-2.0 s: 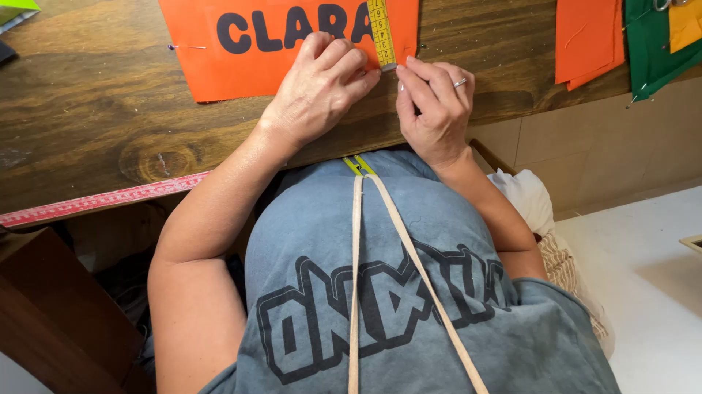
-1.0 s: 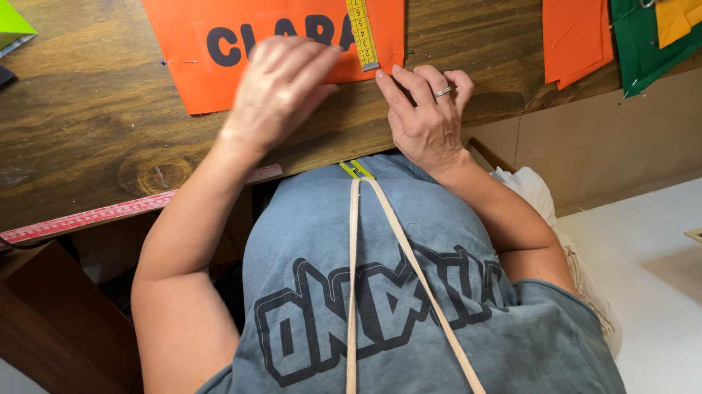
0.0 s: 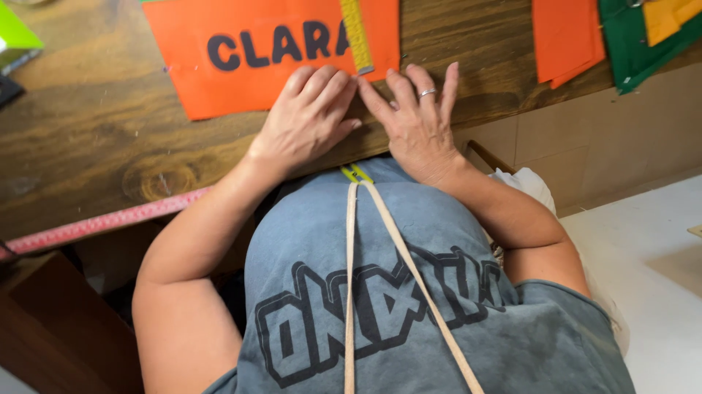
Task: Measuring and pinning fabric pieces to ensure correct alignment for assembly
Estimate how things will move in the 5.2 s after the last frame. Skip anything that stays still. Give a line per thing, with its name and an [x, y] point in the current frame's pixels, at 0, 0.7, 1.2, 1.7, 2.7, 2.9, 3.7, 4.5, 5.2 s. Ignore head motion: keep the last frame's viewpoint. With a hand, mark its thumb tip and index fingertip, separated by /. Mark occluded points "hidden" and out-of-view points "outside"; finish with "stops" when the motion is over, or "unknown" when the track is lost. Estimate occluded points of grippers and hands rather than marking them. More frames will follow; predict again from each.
orange and green CLARA fabric piece: [274, 38] [277, 20] stops
sewing pin: hidden hidden hidden [426, 32] [370, 93] [368, 101] [371, 101] [376, 90] [373, 88]
left hand: [363, 121]/[353, 78] [362, 133]/[363, 76] [365, 137]/[366, 77] [365, 137]/[366, 72] [360, 139]/[369, 73] [360, 139]/[370, 72] [358, 136]/[371, 71] [366, 135]/[375, 74] [363, 131]/[370, 76]
right hand: [391, 104]/[362, 81] [437, 16]/[435, 17] unknown

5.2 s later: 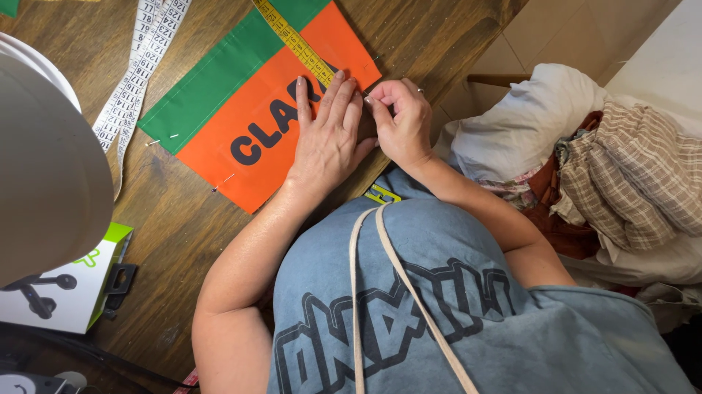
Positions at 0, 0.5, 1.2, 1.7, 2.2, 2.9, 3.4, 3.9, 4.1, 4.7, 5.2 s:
orange and green CLARA fabric piece: [263, 98] [263, 98] [263, 98] [281, 88] [315, 58] [308, 60] stops
yellow and white tape measure: [267, 11] [267, 11] [267, 11] [267, 11] [267, 11] [236, 62] [228, 62] [225, 60] [227, 57] [246, 62] [227, 43]
left hand: [379, 138]/[358, 93] [376, 138]/[360, 93] [378, 141]/[363, 88] [243, 133]/[190, 104] [334, 140]/[324, 138] [217, 72]/[226, 76] [213, 78]/[220, 72] [210, 86]/[222, 73] [207, 78]/[203, 57] [215, 63]/[211, 63] [209, 70]/[202, 86]
right hand: [373, 97]/[374, 100] [370, 90]/[372, 94] [377, 94]/[373, 82] [368, 40]/[358, 27] outside [307, 3]/outside outside outside outside [288, 18]/outside outside

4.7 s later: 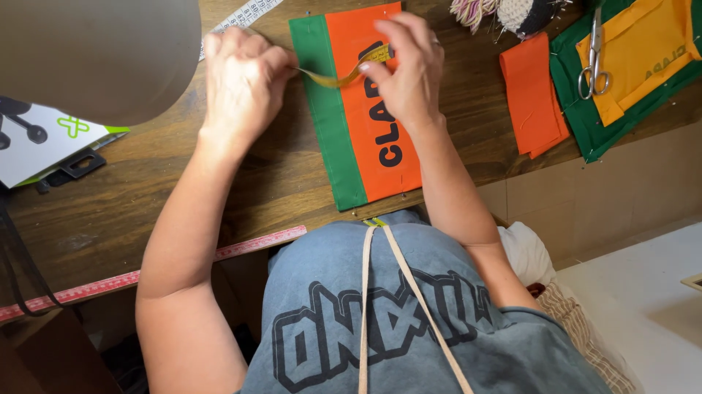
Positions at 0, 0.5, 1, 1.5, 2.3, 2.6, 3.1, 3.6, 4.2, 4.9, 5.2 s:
yellow and white tape measure: [316, 78] [312, 57] [312, 44] [307, 46] [303, 48] [302, 47] [301, 47] [299, 46] [297, 46] [303, 46] [302, 45]
left hand: [290, 61]/[288, 60] [282, 62]/[268, 69] [282, 50]/[267, 63] [283, 49]/[262, 61] [285, 52]/[258, 58] [285, 51]/[260, 52] [285, 51]/[263, 55] [275, 51]/[262, 56] [275, 51]/[265, 57] [271, 53]/[264, 59] [280, 49]/[265, 57]
right hand: [363, 68]/[374, 27] [386, 50]/[385, 43] [388, 31]/[405, 34] [391, 28]/[397, 31] [391, 28]/[399, 31] [391, 27]/[398, 31] stops

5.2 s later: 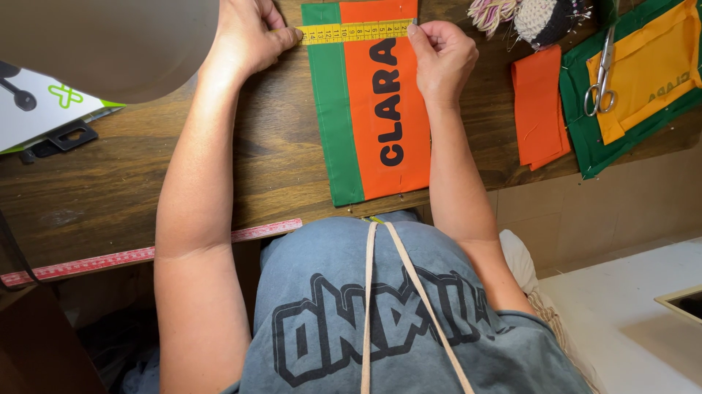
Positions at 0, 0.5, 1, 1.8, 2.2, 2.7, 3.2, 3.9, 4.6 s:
yellow and white tape measure: [324, 34] [324, 33] [326, 33] [330, 91] [331, 91] [344, 91] [364, 84] [336, 87] [338, 85]
left hand: [297, 35]/[281, 42] [301, 35]/[283, 37] [298, 36]/[283, 40] [302, 89]/[296, 93] [299, 89]/[293, 93] [319, 89]/[330, 74] [322, 78]/[335, 71] [417, 78]/[436, 79] [421, 71]/[422, 81]
right hand: [411, 25]/[415, 32] [413, 23]/[416, 27] [415, 23]/[418, 30] [416, 79]/[418, 87] [418, 79]/[420, 86] [417, 79]/[424, 87] [415, 79]/[428, 81] [421, 81]/[430, 82] [423, 79]/[424, 89]

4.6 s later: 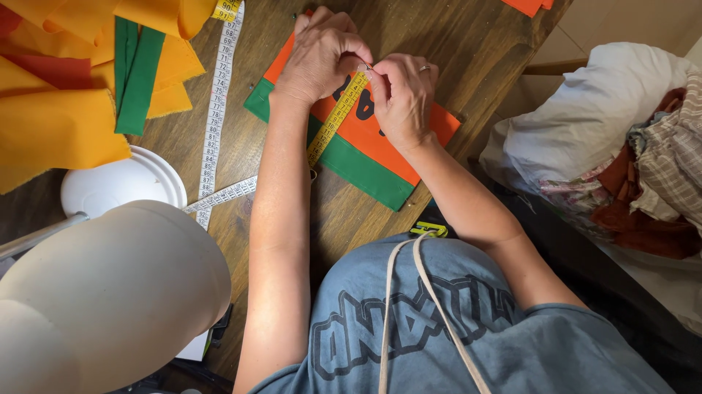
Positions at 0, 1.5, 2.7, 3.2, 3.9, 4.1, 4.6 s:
yellow and white tape measure: [316, 148] [318, 155] [320, 156] [278, 186] stops
left hand: [363, 59]/[371, 66] [358, 65]/[367, 64] [353, 59]/[347, 60] [389, 77]/[351, 45] [401, 77]/[330, 21] [403, 80]/[334, 21] [418, 86]/[352, 33]
right hand: [368, 69]/[377, 74] [370, 73]/[373, 74] [371, 68]/[381, 76] [383, 70]/[377, 61] [337, 35]/[361, 20] [369, 43]/[379, 42] [380, 67]/[388, 60]

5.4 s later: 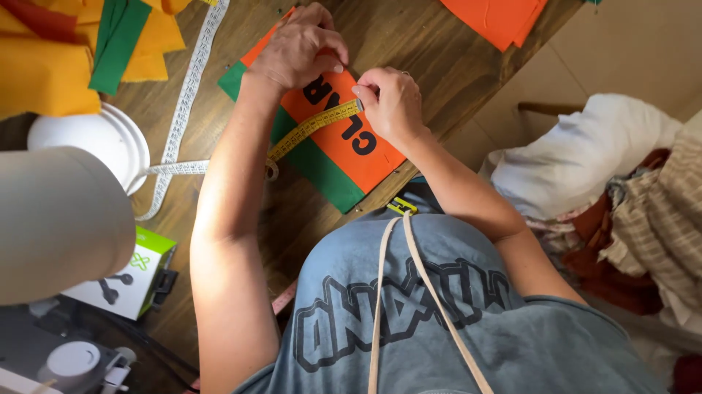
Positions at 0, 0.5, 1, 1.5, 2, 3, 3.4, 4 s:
yellow and white tape measure: [280, 151] [283, 146] [215, 169] stops
left hand: [337, 68]/[344, 63] [340, 68]/[333, 51] [352, 78]/[321, 37] [369, 95]/[299, 17] [372, 101]/[292, 18] [365, 97]/[321, 58] [367, 96]/[324, 61] [368, 93]/[324, 53]
right hand: [356, 86]/[361, 89] [357, 85]/[364, 94] [350, 90]/[382, 98] [348, 84]/[367, 67] [351, 61]/[349, 58] unknown

